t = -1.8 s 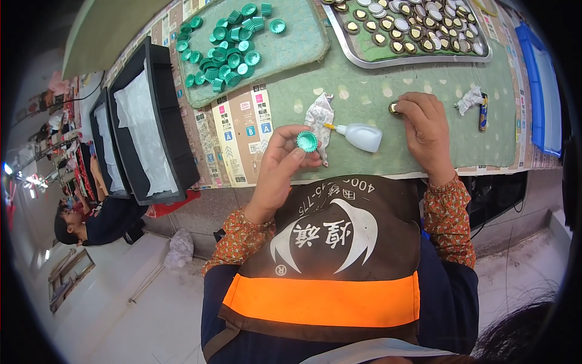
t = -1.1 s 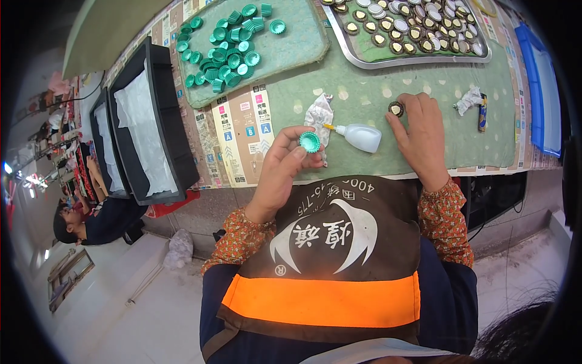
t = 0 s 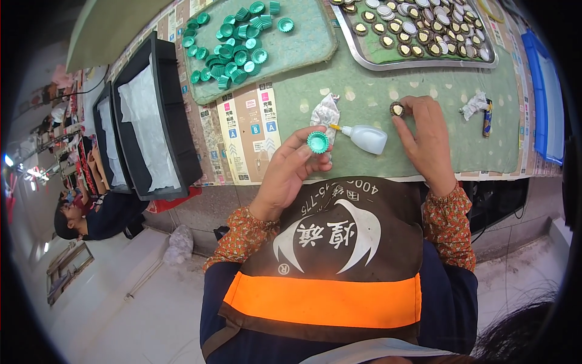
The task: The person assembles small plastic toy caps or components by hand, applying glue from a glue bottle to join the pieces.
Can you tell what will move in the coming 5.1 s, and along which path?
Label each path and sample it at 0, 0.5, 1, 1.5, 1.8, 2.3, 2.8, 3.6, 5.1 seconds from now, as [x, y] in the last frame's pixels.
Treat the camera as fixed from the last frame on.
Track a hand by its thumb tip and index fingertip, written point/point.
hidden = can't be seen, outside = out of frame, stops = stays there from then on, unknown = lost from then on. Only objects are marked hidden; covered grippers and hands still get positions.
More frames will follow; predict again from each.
green fluted plastic cup: [317, 143] [323, 147] [325, 149] [326, 153] [325, 155] [329, 158] [330, 165] [332, 169] [323, 160]
brown disc with cream center: [397, 109] [331, 150] [331, 152] [331, 156] [328, 159] hidden hidden hidden hidden
left hand: [307, 147]/[321, 129] [318, 153]/[326, 131] [322, 158]/[330, 136] [325, 161]/[332, 138] [325, 160]/[326, 146] [327, 167]/[324, 150] [326, 171]/[324, 158] [328, 175]/[326, 163] [322, 163]/[320, 154]
right hand: [400, 120]/[405, 103] [341, 162]/[334, 135] [341, 164]/[336, 141] [340, 167]/[337, 148] [337, 169]/[335, 151] [336, 169]/[343, 156] [332, 173]/[341, 166] [333, 176]/[344, 169] [328, 169]/[340, 160]

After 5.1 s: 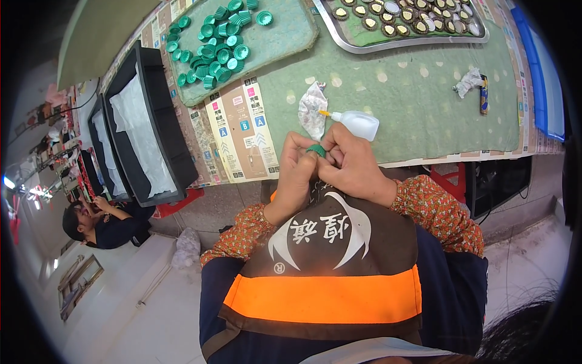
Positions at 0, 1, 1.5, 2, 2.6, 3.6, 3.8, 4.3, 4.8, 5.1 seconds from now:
green fluted plastic cup: [316, 151] [315, 145] [318, 144] [304, 144] [263, 140] [148, 149] [148, 147] [149, 141] stops
brown disc with cream center: hidden [315, 148] [318, 146] [304, 144] [263, 139] [149, 147] hidden hidden hidden hidden
white glue bottle with yellow tip: [360, 125] [360, 125] [360, 125] [360, 125] [360, 125] [360, 125] [341, 120] [341, 133] [322, 111] [323, 104]
green fluted plastic cup: [241, 52] [241, 52] [241, 52] [241, 52] [241, 52] [241, 52] [241, 52] [241, 51] [274, 96] [296, 116]
left hand: [314, 154]/[312, 144] [313, 150]/[312, 140] [319, 150]/[318, 134] [314, 156]/[305, 129] [276, 147]/[258, 127] [156, 144]/[145, 144] [154, 141]/[142, 141] [242, 52]/[241, 43] [269, 92]/[265, 84] [299, 113]/[300, 104]
right hand: [320, 160]/[332, 149] [322, 154]/[326, 152] [324, 146]/[328, 150] [334, 140]/[333, 144] [353, 135]/[353, 130] [354, 137]/[349, 104] [361, 134]/[351, 102] [349, 141]/[347, 120] [326, 127]/[326, 110] [329, 124]/[331, 107]

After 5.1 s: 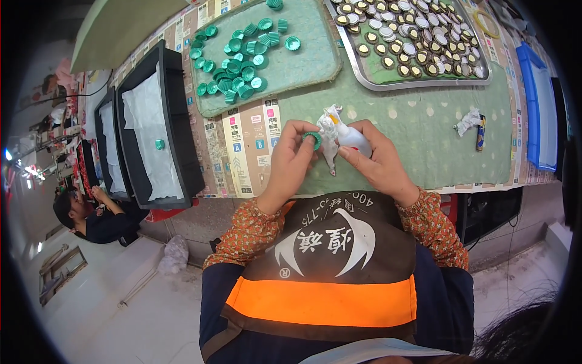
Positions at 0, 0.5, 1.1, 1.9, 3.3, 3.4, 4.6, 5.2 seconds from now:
white glue bottle with yellow tip: [352, 139] [359, 151] [373, 180] [365, 196] [369, 145] stops
green fluted plastic cup: [311, 141] [337, 166] [324, 160] [327, 166] [305, 160] [306, 160] [310, 156] [319, 158]
brown disc with cream center: [387, 62] [387, 62] [387, 62] [387, 62] [387, 62] [387, 62] [395, 129] [395, 126]
left hand: [314, 138]/[315, 130] [327, 162]/[335, 152] [315, 164]/[328, 143] [321, 169]/[333, 151] [308, 171]/[300, 150] [308, 172]/[301, 150] [303, 160]/[312, 145] [312, 164]/[320, 143]
right hand: [342, 152]/[345, 136] [343, 159]/[349, 142] [360, 186]/[363, 158] [350, 198]/[357, 182] [364, 147]/[366, 132] [365, 146]/[367, 131] [402, 127]/[400, 119] [401, 136]/[402, 118]

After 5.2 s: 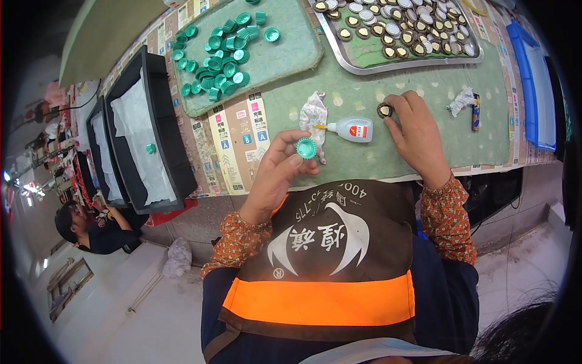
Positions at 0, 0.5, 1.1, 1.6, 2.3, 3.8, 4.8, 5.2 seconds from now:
green fluted plastic cup: [306, 148] [309, 150] [312, 153] [315, 155] [314, 162] [151, 152] hidden hidden
brown disc with cream center: [385, 110] [347, 137] [317, 155] [320, 158] [314, 164] hidden hidden hidden
left hand: [299, 155]/[307, 134] [301, 154]/[312, 135] [307, 161]/[316, 139] [313, 163]/[320, 142] [316, 165]/[314, 152] [153, 151]/[149, 147] [240, 80]/[237, 68] [233, 74]/[228, 68]
right hand: [392, 120]/[392, 101] [358, 148]/[357, 126] [327, 168]/[325, 145] [329, 169]/[327, 148] [324, 173]/[328, 157] [347, 155]/[341, 151] [342, 163]/[338, 157] [349, 159]/[344, 152]

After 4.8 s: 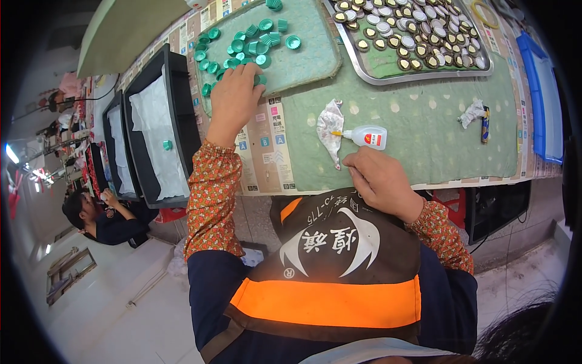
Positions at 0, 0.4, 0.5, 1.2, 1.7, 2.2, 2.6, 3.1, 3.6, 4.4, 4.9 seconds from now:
white glue bottle with yellow tip: [368, 136] [368, 136] [368, 136] [368, 136] [359, 133] [367, 141] [354, 153] [358, 156] [364, 182] [359, 183] [369, 148]
green fluted plastic cup: [293, 42] [293, 42] [293, 42] [291, 43] [302, 89] [321, 146] [337, 163] [332, 161] [325, 160] [326, 162] [303, 155]
green fluted plastic cup: [259, 80] [273, 78] [303, 64] stops
left hand: [260, 85]/[257, 73] [252, 79]/[248, 72] [249, 80]/[248, 73] [287, 43]/[288, 34] [298, 86]/[303, 78] [324, 143]/[324, 134] [337, 168]/[333, 154] [323, 163]/[336, 152] [316, 162]/[331, 145] [319, 165]/[330, 149] [304, 165]/[304, 146]
right hand: [355, 170]/[351, 163] [362, 166]/[357, 159] [364, 163]/[359, 156] [365, 160]/[361, 154] [365, 150]/[355, 124] [354, 152]/[352, 122] [349, 157]/[345, 132] [353, 164]/[352, 136] [351, 191]/[355, 164] [348, 190]/[352, 168] [366, 151]/[368, 137]

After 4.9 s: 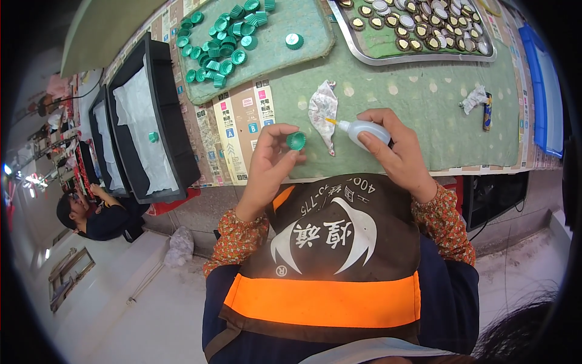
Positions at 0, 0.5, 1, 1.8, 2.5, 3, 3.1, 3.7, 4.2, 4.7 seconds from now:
white glue bottle with yellow tip: [367, 133] [362, 122] [362, 113] stops
green fluted plastic cup: [296, 140] [298, 141] [301, 137] [313, 138] [313, 139] [320, 141] [322, 142] [324, 145] [326, 147] [323, 151]
brown disc with cream center: [401, 32] [401, 32] [403, 43] [407, 74] [409, 101] [362, 131] [347, 141] [329, 148] [331, 150] [328, 154]
left hand: [296, 151]/[296, 130] [300, 154]/[296, 130] [296, 146]/[299, 125] [305, 144]/[313, 125] [303, 143]/[318, 128] [312, 145]/[325, 128] [312, 146]/[324, 129] unknown
right hand: [364, 135]/[365, 120] [365, 120]/[363, 105] [403, 52]/[407, 43] [402, 104]/[408, 104] [415, 111]/[413, 92] [366, 144]/[370, 122] [352, 153]/[354, 130] [336, 160]/[333, 136] [336, 163]/[337, 143] [333, 165]/[334, 147]

